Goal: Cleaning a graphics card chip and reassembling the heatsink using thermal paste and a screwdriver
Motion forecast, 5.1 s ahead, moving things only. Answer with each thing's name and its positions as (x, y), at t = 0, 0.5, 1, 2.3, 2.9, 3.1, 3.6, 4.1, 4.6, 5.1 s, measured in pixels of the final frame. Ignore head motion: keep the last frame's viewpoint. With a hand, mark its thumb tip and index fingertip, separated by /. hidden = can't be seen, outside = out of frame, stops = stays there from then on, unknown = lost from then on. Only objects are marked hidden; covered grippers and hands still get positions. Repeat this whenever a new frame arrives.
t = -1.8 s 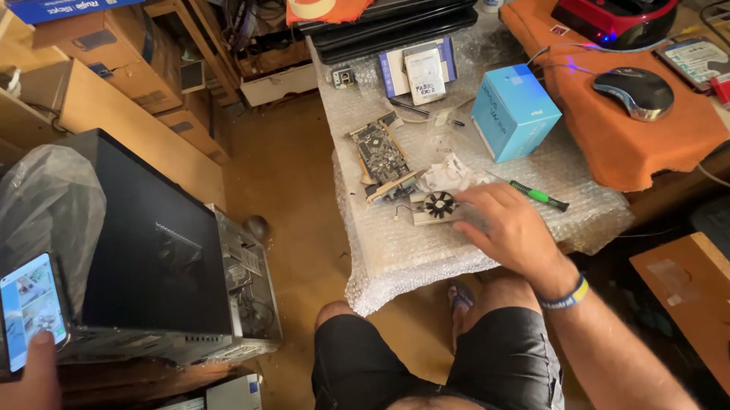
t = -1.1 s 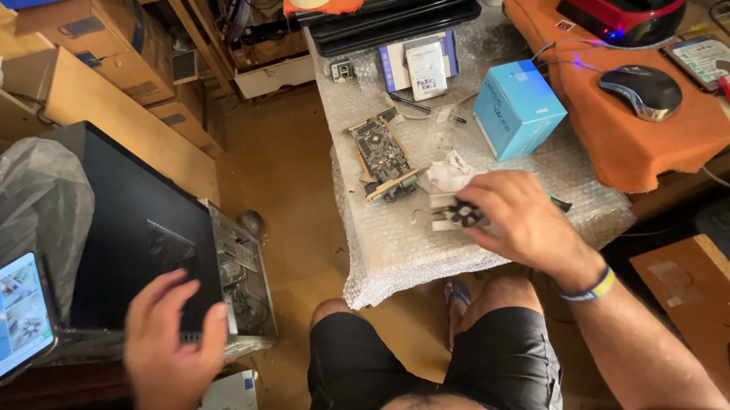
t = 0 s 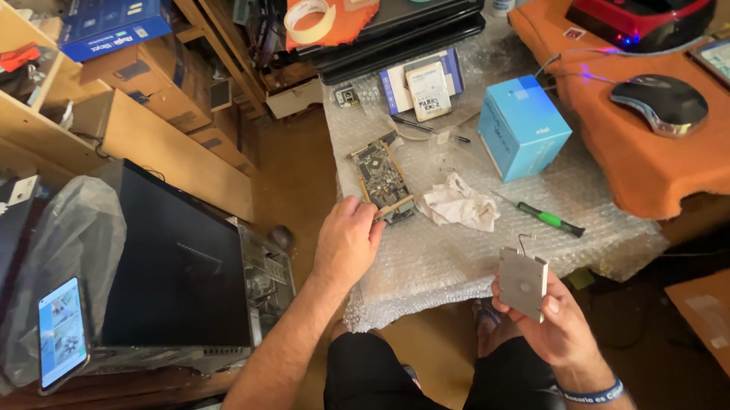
silver heatsink with small black fan: (522, 284) (519, 289) (528, 291) (537, 275) (537, 250) (546, 255) (561, 254) (538, 234) (526, 240) (530, 242)
bare graphics card with exposed chip: (382, 178) (376, 146) (411, 209) (430, 260) (446, 265) stops
crumpled white tissue: (460, 205) (460, 205) (460, 205) (460, 205) (460, 205) (485, 213) (488, 217) (551, 229) (552, 252) (546, 253)
left hand: (380, 224)/(370, 219) (352, 199)/(355, 188) (361, 244)/(360, 246) (357, 265)/(378, 255) (471, 211)/(483, 180) (468, 206)/(475, 194) (470, 207)/(484, 193) (539, 258)/(551, 252) (548, 272)/(559, 258) (545, 280)/(559, 264)
right hand: (546, 302)/(511, 264) (546, 308)/(516, 271) (556, 313)/(522, 273) (570, 282)/(522, 261) (577, 248)/(524, 245) (585, 257)/(532, 244) (606, 258)/(546, 240) (577, 255)/(546, 221) (561, 264)/(526, 231) (566, 277)/(529, 235)

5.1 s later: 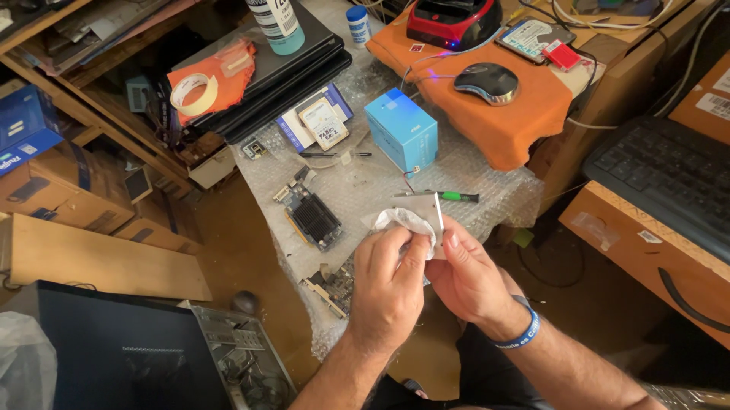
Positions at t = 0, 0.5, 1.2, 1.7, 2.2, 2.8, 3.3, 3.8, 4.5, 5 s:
silver heatsink with small black fan: (417, 221) (417, 218) (420, 233) (410, 234) (412, 233) (408, 236) (424, 248) (411, 230) (413, 212) (413, 212)
crumpled white tissue: (401, 224) (410, 227) (377, 239) (369, 239) (375, 239) (374, 260) (366, 263) (311, 279) (282, 291) (358, 269)
left hand: (422, 246)/(427, 230) (423, 248)/(423, 229) (389, 267)/(394, 257) (413, 255)/(418, 247) (415, 262)/(421, 247) (417, 271)/(415, 255) (369, 287)/(369, 280) (303, 294)/(298, 271) (350, 292)/(363, 271) (358, 321)/(330, 290)
right hand: (449, 239)/(418, 217) (441, 240)/(412, 210) (454, 234)/(410, 235) (442, 246)/(410, 240) (439, 253)/(407, 226) (437, 262)/(407, 233) (453, 246)/(404, 241) (435, 226)/(406, 226) (389, 329)/(383, 266) (442, 265)/(438, 257)

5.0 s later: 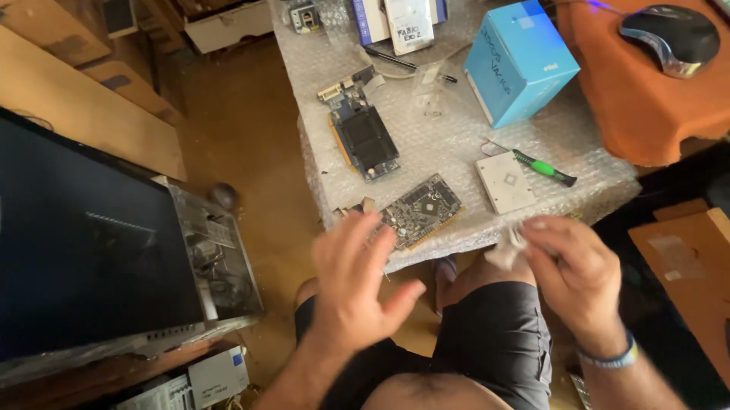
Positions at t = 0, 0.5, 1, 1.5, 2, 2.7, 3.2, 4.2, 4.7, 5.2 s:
bare graphics card with exposed chip: (411, 216) (399, 225) (399, 226) (401, 226) (403, 228) (404, 225) (403, 224) (403, 224) (403, 224) (409, 222)
crumpled white tissue: (508, 245) (430, 208) (430, 208) (440, 206) (436, 211) (440, 211) (442, 208) (441, 209) (439, 211) (469, 210)
left hand: (424, 286)/(397, 239) (398, 278)/(363, 209) (402, 279)/(362, 209) (401, 280)/(360, 211) (403, 280)/(360, 211) (405, 283)/(361, 209) (403, 282)/(362, 209) (404, 283)/(363, 209) (405, 284)/(364, 209) (406, 287)/(358, 204)
right hand: (518, 245)/(521, 236) (444, 212)/(426, 209) (445, 216)/(426, 212) (451, 204)/(435, 193) (441, 218)/(429, 210) (445, 213)/(436, 213) (446, 211)/(437, 212) (445, 215)/(435, 215) (443, 215)/(435, 217) (480, 202)/(462, 197)

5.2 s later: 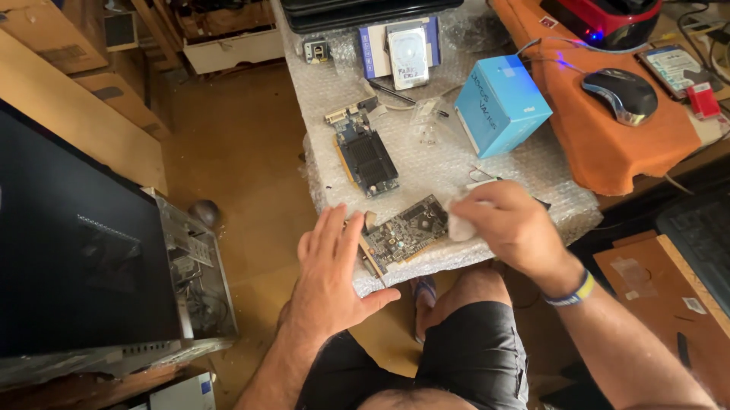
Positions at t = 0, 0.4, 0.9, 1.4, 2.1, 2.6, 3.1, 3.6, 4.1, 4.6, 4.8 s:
crumpled white tissue: (461, 223) (495, 253) (440, 236) (430, 238) (427, 234) (462, 218) (451, 223) (427, 228) stops
left hand: (402, 293)/(361, 213) (390, 292)/(368, 226) stops
right hand: (471, 216)/(454, 212) (506, 249)/(500, 238) (449, 241)/(443, 228) (443, 242)/(429, 229) (439, 240)/(424, 229) (465, 235)/(470, 234) (451, 235)/(452, 227) (438, 237)/(425, 230) stops

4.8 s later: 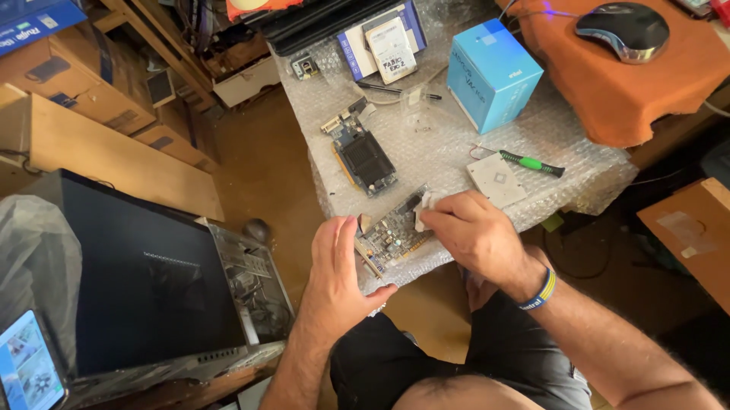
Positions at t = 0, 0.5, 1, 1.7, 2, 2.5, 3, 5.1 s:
bare graphics card with exposed chip: (395, 232) (394, 230) (395, 230) (395, 232) (395, 236) (382, 260) (382, 273) (407, 215)
crumpled white tissue: (425, 212) (426, 208) (424, 211) (432, 214) (500, 221) (458, 201) (454, 151) (461, 144)
left hand: (395, 286)/(353, 219) (396, 284)/(354, 221) (392, 281)/(356, 216) (394, 280)/(355, 220) (383, 297)/(332, 244) (355, 333)/(288, 279) (359, 345)/(299, 288) unknown
right hand: (435, 223)/(421, 216) (433, 219)/(422, 212) (429, 218)/(421, 218) (448, 219)/(436, 213) (509, 231)/(508, 220) (468, 217)/(466, 205) (457, 199)/(452, 178) outside

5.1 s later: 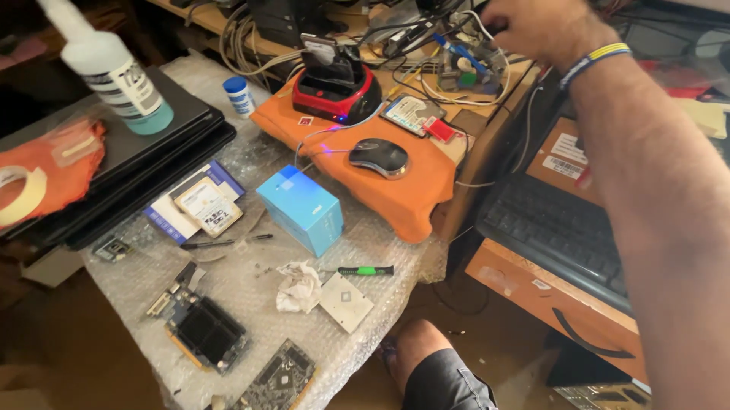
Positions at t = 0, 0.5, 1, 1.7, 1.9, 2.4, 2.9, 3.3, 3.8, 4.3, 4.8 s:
bare graphics card with exposed chip: (277, 382) (277, 382) (277, 382) (277, 382) (277, 382) (277, 382) (269, 398) outside outside (225, 403) outside
thermal paste syringe: hidden (440, 39) (396, 154) (308, 381) outside outside (335, 354) (318, 362) (313, 378) (295, 348) (297, 362)
right hand: (504, 36)/(486, 23) (452, 43)/(463, 40) (389, 116)/(356, 111) (311, 391)/(303, 377) (314, 396)/(306, 381) outside/(309, 389) (343, 357)/(338, 342) (331, 360)/(326, 351) (328, 378)/(319, 368) (309, 348)/(306, 339) (308, 362)/(309, 350)

